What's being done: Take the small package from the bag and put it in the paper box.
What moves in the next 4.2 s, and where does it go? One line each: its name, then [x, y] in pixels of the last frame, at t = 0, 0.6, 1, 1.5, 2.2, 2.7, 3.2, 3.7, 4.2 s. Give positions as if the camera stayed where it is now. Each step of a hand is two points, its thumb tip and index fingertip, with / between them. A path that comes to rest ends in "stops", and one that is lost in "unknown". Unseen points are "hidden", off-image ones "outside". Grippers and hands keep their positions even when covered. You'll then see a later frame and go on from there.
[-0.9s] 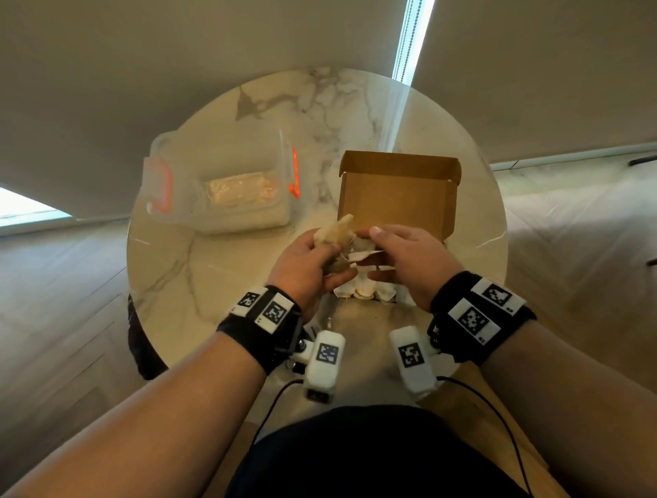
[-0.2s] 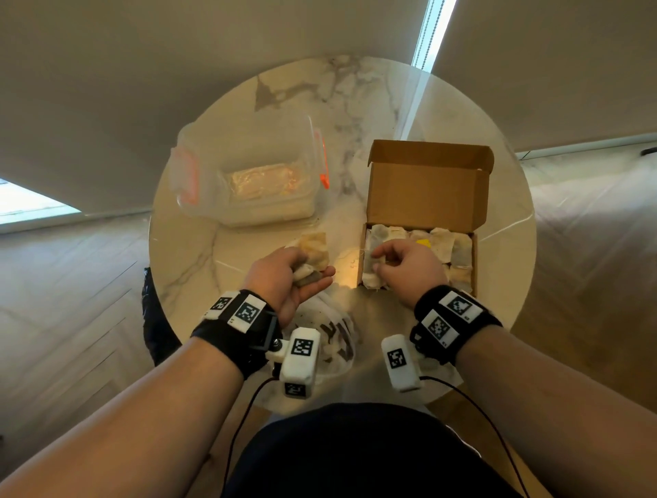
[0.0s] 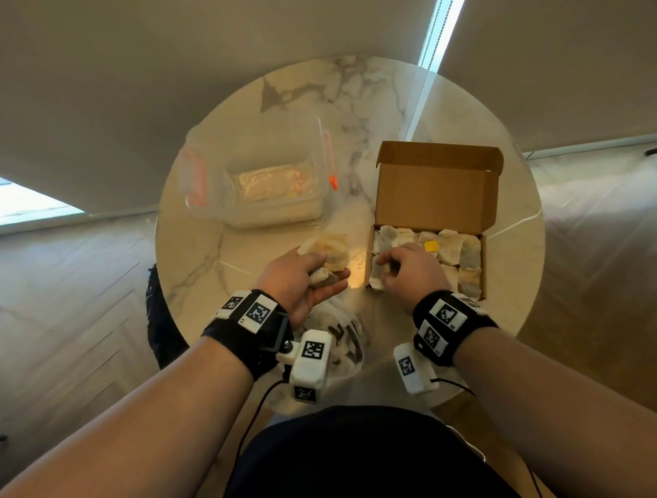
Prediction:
bunch of pale tea bags: [325, 256] [347, 242] [325, 248] [333, 248] [344, 246] [340, 258] [334, 264] [340, 264] [370, 237]
beige tea bag with tag: hidden [384, 235] [420, 221] [403, 242] stops
left hand: [325, 256]/[332, 252] [368, 242]/[367, 238] [343, 273]/[340, 247] [343, 266]/[346, 243] [356, 251]/[359, 233] [348, 259]/[350, 248] [341, 270]/[342, 258] [343, 272]/[348, 261] [384, 247]/[389, 236]
right hand: [385, 271]/[375, 263] [383, 243]/[405, 227] [426, 227]/[431, 219] [402, 239]/[403, 234] [453, 210]/[452, 206] [420, 232]/[423, 236] [413, 246]/[424, 247] [408, 242]/[412, 245] [401, 248]/[405, 246]

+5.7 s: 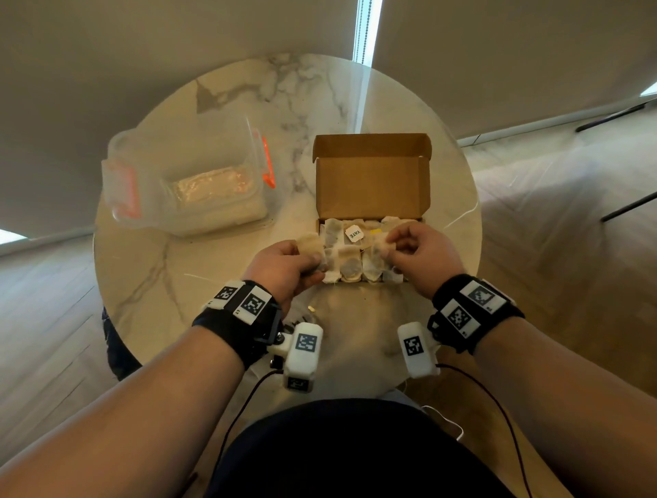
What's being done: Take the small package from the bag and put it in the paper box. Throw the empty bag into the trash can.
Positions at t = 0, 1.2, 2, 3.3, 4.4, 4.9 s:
translucent printed plastic bag: [334, 334] [334, 334] [334, 334] [248, 320] [164, 352] [70, 388]
bunch of pale tea bags: [310, 249] [406, 223] [382, 231] [356, 259] [356, 259] hidden
left hand: [318, 260]/[319, 253] [332, 257]/[328, 241] [320, 261]/[323, 249] [193, 344]/[216, 327] [155, 381]/[159, 362] [5, 450]/[23, 406]
right hand: [383, 250]/[389, 241] [400, 229]/[403, 219] [382, 234]/[378, 227] [274, 309]/[269, 312] [159, 372]/[174, 340] [88, 346]/[85, 346]

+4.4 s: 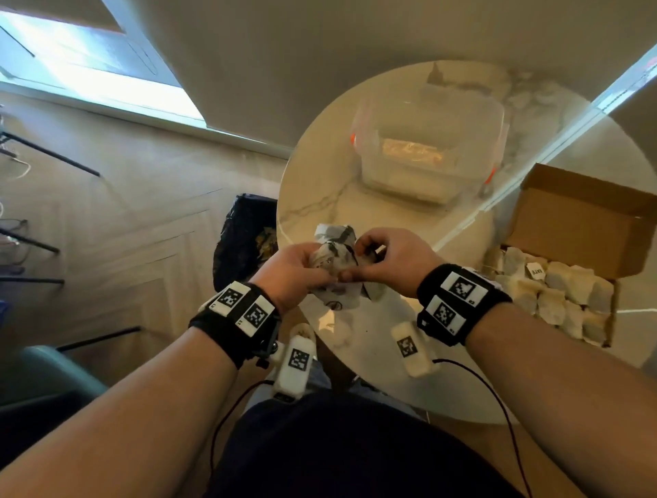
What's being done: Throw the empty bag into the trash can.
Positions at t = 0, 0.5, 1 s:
translucent printed plastic bag: [337, 265] [229, 248] [187, 236]
left hand: [337, 283]/[344, 270] [198, 267]/[216, 244] [182, 246]/[183, 244]
right hand: [340, 278]/[356, 261] [277, 228]/[278, 226] [185, 249]/[189, 237]

